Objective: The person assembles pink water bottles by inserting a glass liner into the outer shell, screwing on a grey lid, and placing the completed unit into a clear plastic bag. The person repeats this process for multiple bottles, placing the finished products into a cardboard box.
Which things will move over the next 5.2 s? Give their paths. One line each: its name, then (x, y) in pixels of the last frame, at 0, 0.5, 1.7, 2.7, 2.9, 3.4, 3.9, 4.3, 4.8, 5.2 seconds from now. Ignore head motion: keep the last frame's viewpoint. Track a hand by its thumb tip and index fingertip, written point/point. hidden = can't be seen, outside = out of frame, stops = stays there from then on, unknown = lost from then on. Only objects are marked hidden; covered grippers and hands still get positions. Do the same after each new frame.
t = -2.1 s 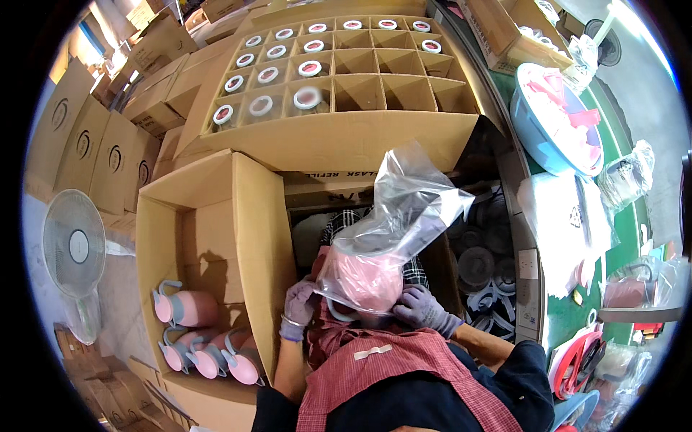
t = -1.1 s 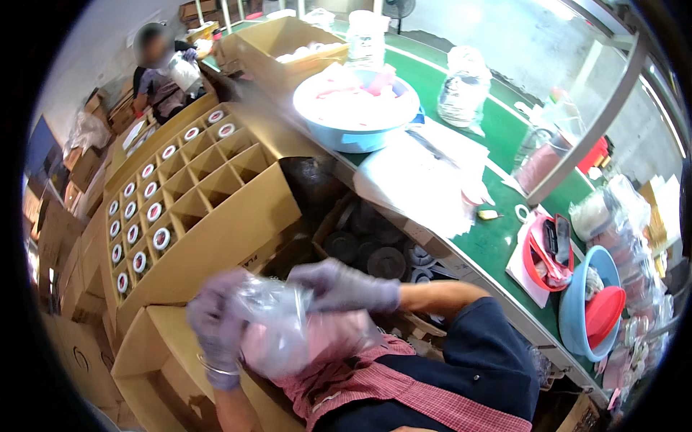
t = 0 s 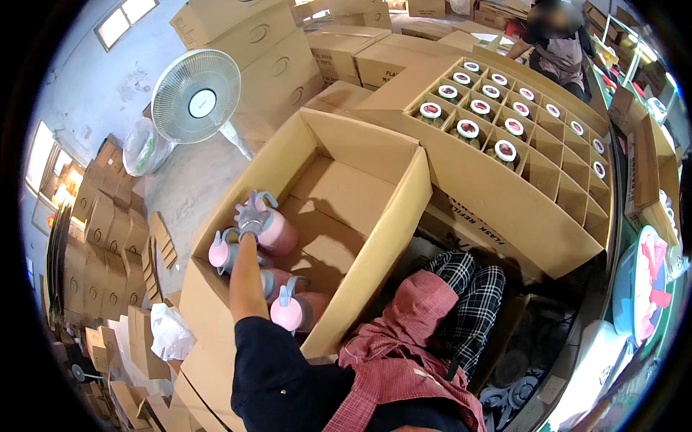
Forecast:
pink bottle with grey handle: (274, 230) (469, 261) (470, 306) (455, 319) (449, 317) (454, 317) (450, 317) stops
silvery glass liner: (597, 171) (597, 171) (614, 152) (464, 289) (460, 291) (466, 290) (463, 295) (463, 295) (463, 295) hidden
round grey screw lid: hidden hidden hidden (514, 366) (514, 366) (515, 360) (533, 254) (515, 232) (498, 259) (475, 289)
left hand: (267, 211)/(250, 192) (415, 282)/(428, 274) (503, 242)/(509, 239) (465, 298)/(475, 281) (456, 298)/(461, 283) (469, 296)/(481, 285) (513, 256)/(519, 255) (495, 228)/(507, 230) (480, 271)/(495, 254) (456, 300)/(470, 285)
right hand: (647, 314)/(665, 293) (518, 281)/(530, 237) (625, 166)/(635, 143) (487, 367)/(494, 361) (499, 369)/(511, 366) (525, 360)/(527, 363) (518, 278)/(545, 253) (512, 256)/(509, 248) (516, 266)/(501, 273) (480, 274)/(476, 267)

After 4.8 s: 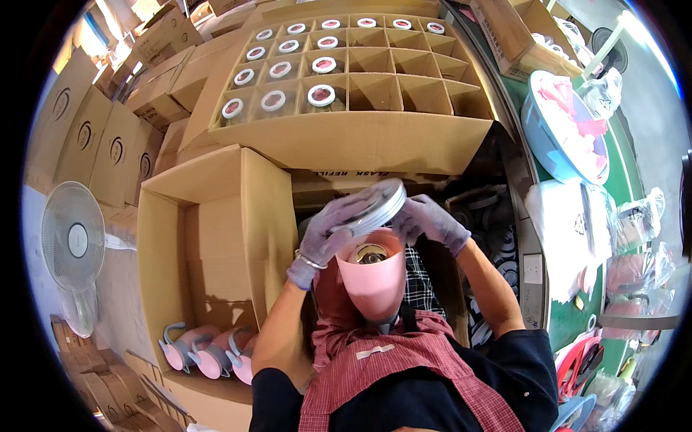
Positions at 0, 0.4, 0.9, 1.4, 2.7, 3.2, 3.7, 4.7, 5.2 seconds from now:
pink bottle with grey handle: (373, 281) (376, 285) (391, 290) (408, 278) (413, 261) (414, 262) (409, 260) (360, 324) (369, 290)
round grey screw lid: (371, 210) (373, 247) (414, 257) (461, 270) (465, 260) (461, 251) (456, 239) (391, 319) (404, 260)
left hand: (356, 237)/(366, 206) (362, 268)/(368, 243) (369, 263)/(370, 256) (371, 268)/(371, 263) (372, 261)/(366, 260) (376, 265)/(369, 263) (355, 247)/(359, 254) (365, 276)/(375, 282) (326, 272)/(336, 270)
right hand: (402, 198)/(393, 212) (370, 228)/(367, 220) (427, 274)/(426, 252) (444, 256)/(439, 237) (462, 225)/(445, 218) (456, 233)/(441, 218) (452, 263)/(442, 212) (412, 326)/(404, 320) (418, 269)/(422, 253)

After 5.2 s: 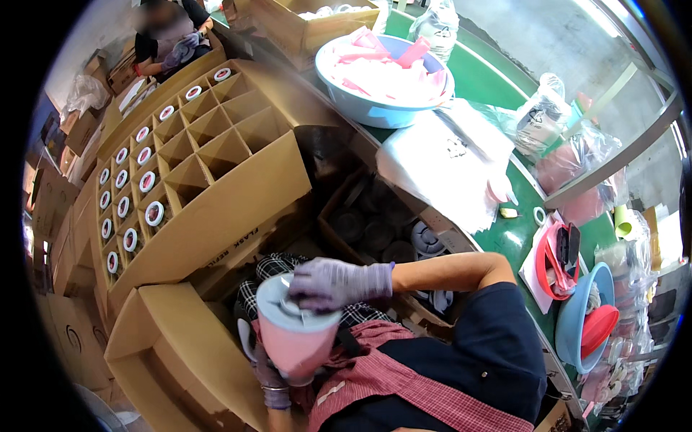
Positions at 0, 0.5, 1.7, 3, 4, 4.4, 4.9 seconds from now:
pink bottle with grey handle: (296, 340) (293, 326) (293, 326) (365, 260) hidden hidden (518, 119)
round grey screw lid: (297, 302) (262, 299) (262, 299) hidden hidden hidden hidden
clear plastic bag: hidden (419, 161) (240, 265) (342, 232) hidden hidden (527, 109)
pink bottle with grey handle: outside outside outside hidden outside outside (253, 334)
left hand: (262, 344)/(271, 336) (238, 358)/(260, 352) (215, 282)/(218, 272) (222, 284)/(218, 258) outside outside (243, 332)/(238, 321)
right hand: (304, 307)/(301, 291) (416, 173)/(416, 169) (269, 259)/(271, 252) (375, 175)/(362, 175) (416, 113)/(426, 95) (307, 150)/(308, 99) (267, 307)/(260, 299)

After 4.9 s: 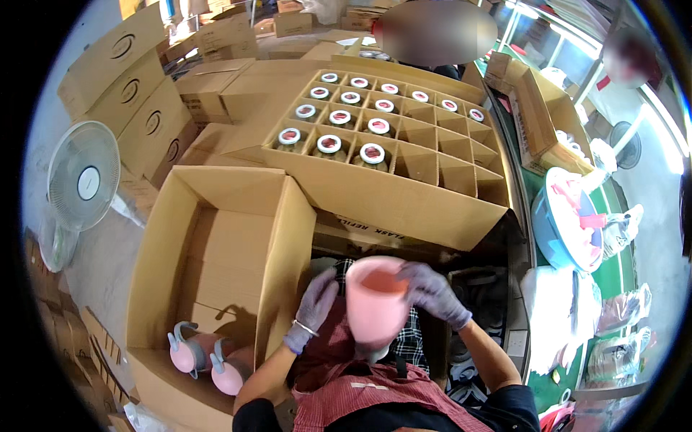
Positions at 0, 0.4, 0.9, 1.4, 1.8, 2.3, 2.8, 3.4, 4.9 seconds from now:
pink bottle with grey handle: (376, 305) (379, 311) (378, 315) (378, 315) (372, 321) (370, 324) (363, 320) (445, 292) (469, 154)
silvery glass liner: (371, 158) (371, 158) (382, 147) (377, 269) (370, 295) (369, 303) (364, 304) (358, 304) (337, 312)
white sealing ring: (372, 152) (372, 154) (414, 140) hidden hidden hidden hidden hidden (406, 360)
left hand: (337, 290)/(340, 279) (366, 270)/(380, 274) (340, 194)/(359, 187) (366, 263)/(368, 240) (364, 298)/(369, 281) (357, 307)/(369, 291) (325, 305)/(341, 299) (323, 292)/(347, 285) (319, 316)/(330, 300)
right hand: (403, 298)/(400, 287) (368, 160)/(366, 143) (405, 156)/(405, 124) (425, 291)/(424, 272) (443, 320)/(445, 314) (462, 285)/(467, 279) (406, 361)/(419, 299) (513, 274)/(496, 254) (436, 294)/(439, 286)

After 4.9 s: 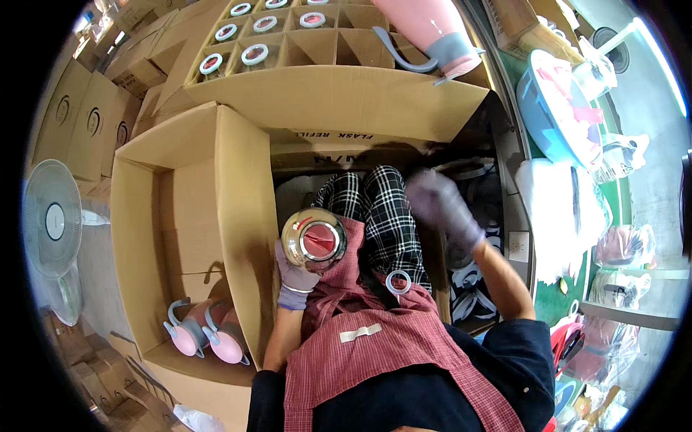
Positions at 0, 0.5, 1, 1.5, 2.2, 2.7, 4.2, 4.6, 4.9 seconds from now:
pink bottle with grey handle: (430, 27) (430, 27) (430, 27) (422, 15) (426, 161) (377, 203) (372, 243) (362, 249) (362, 249)
silvery glass liner: (314, 239) (344, 233) (342, 214) (327, 200) (329, 213) hidden (363, 217) (358, 221) (358, 221)
white sealing ring: (398, 282) (412, 206) (380, 201) (350, 178) hidden hidden hidden hidden hidden
round grey screw lid: hidden hidden hidden hidden hidden hidden (456, 224) (397, 143) (375, 142)
left hand: (294, 249)/(304, 227) (300, 235)/(322, 219) (302, 228)/(328, 209) (283, 216)/(312, 190) (304, 202)/(332, 183) (327, 207)/(345, 186) (362, 225)/(370, 200) (385, 173)/(388, 140) (340, 165)/(348, 147)
right hand: (418, 199)/(420, 189) (416, 214)/(418, 200) (372, 238)/(384, 196) (458, 58)/(493, 51) (522, 143)/(502, 68) (413, 195)/(386, 107) (457, 232)/(466, 228) (413, 166)/(418, 138) (379, 155)/(359, 150)

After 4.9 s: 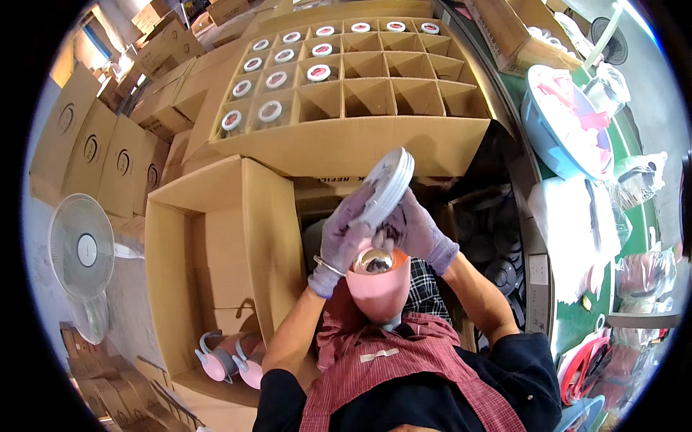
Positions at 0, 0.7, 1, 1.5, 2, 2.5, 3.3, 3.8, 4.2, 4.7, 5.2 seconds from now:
pink bottle with grey handle: (379, 286) (379, 286) (378, 293) (380, 293) (381, 304) (402, 313) (424, 280) (424, 279) (420, 272) (418, 275) (397, 320)
round grey screw lid: (385, 188) (372, 247) (373, 257) (378, 256) (376, 270) (450, 309) (470, 280) (471, 269) (465, 262) (459, 262) (438, 297)
left hand: (354, 212)/(362, 194) (357, 273)/(364, 244) (363, 283)/(368, 248) (345, 240)/(361, 233) (360, 284)/(355, 268) (368, 290)/(361, 284) (380, 271)/(377, 267) (375, 256)/(374, 261) (370, 260)/(370, 260) (355, 256)/(358, 261) (377, 290)/(380, 293)
right hand: (388, 201)/(371, 197) (393, 216)/(386, 214) (374, 242)/(372, 233) (379, 247)/(374, 235) (362, 259)/(346, 255) (440, 314)/(447, 284) (469, 252)/(450, 239) (461, 273)/(454, 237) (465, 238)/(450, 225) (463, 248)/(454, 222) (443, 309)/(431, 298)

